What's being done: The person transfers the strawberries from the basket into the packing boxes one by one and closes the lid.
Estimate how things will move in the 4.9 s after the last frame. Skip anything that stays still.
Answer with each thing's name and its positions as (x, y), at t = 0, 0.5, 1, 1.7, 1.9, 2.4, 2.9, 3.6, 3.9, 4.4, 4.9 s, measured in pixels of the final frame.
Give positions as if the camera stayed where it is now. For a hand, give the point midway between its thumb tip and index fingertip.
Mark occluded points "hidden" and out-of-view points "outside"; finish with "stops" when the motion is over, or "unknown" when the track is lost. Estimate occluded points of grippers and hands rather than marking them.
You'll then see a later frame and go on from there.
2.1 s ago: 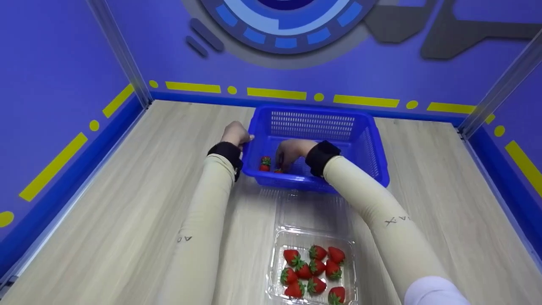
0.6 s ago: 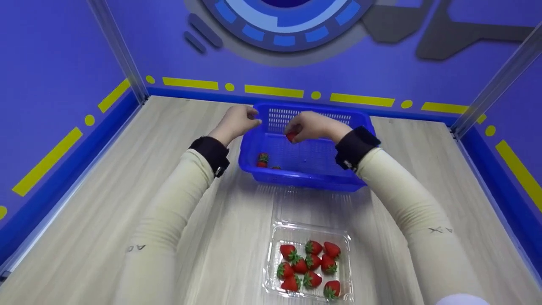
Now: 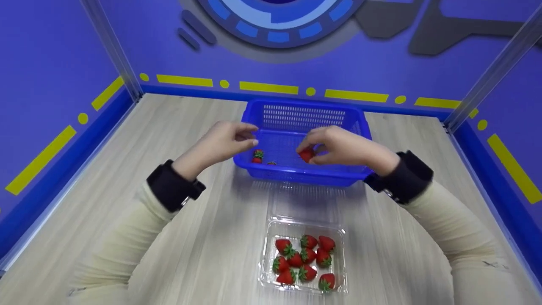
red strawberry with green leaves: (307, 154) (322, 207) (326, 248) (319, 267) (318, 267) (316, 269) (312, 269) stops
left hand: (260, 139) (255, 180) (259, 217) (267, 243) (269, 247) (269, 253) (267, 255) (268, 254) (269, 256) (258, 240) (233, 145)
right hand: (307, 162) (321, 215) (327, 252) (322, 273) (322, 273) (318, 273) (314, 276) (311, 278) (309, 277) (312, 254) (311, 169)

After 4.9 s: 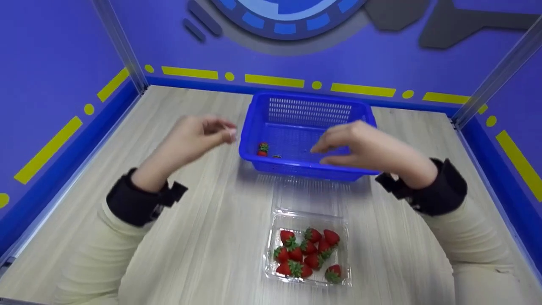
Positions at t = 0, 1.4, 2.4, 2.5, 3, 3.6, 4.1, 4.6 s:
red strawberry with green leaves: (263, 147) (263, 147) (263, 146) (262, 146) (263, 146) (265, 147) (266, 143) (279, 120)
left hand: (240, 137) (250, 129) (251, 133) (251, 133) (252, 134) (251, 133) (252, 133) (250, 122)
right hand: (318, 163) (277, 131) (267, 148) (266, 149) (266, 151) (268, 153) (272, 146) (279, 130)

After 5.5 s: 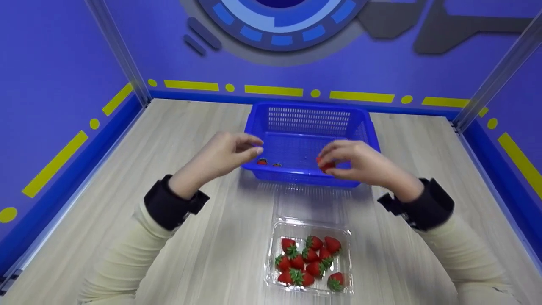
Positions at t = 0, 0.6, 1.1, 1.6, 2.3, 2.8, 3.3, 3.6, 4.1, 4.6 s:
red strawberry with green leaves: hidden (338, 221) (339, 246) (339, 256) (332, 266) (327, 268) (328, 271) (327, 270) (327, 271) (327, 266)

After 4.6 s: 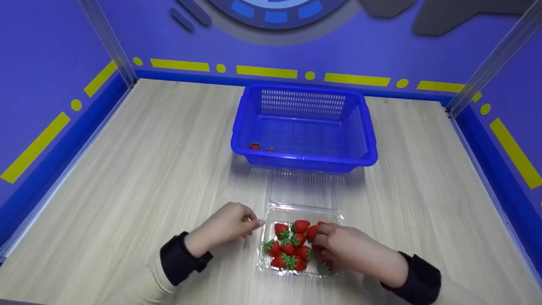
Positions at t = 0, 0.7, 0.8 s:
left hand: (263, 229) (241, 124) (239, 111)
right hand: (322, 252) (314, 158) (311, 142)

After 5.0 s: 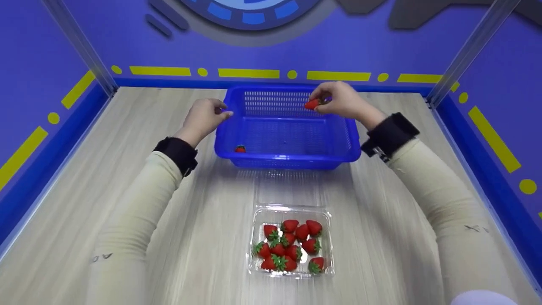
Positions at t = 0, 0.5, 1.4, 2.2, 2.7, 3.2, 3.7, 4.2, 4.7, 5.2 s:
red strawberry with green leaves: hidden (324, 151) (315, 244) (307, 256) stops

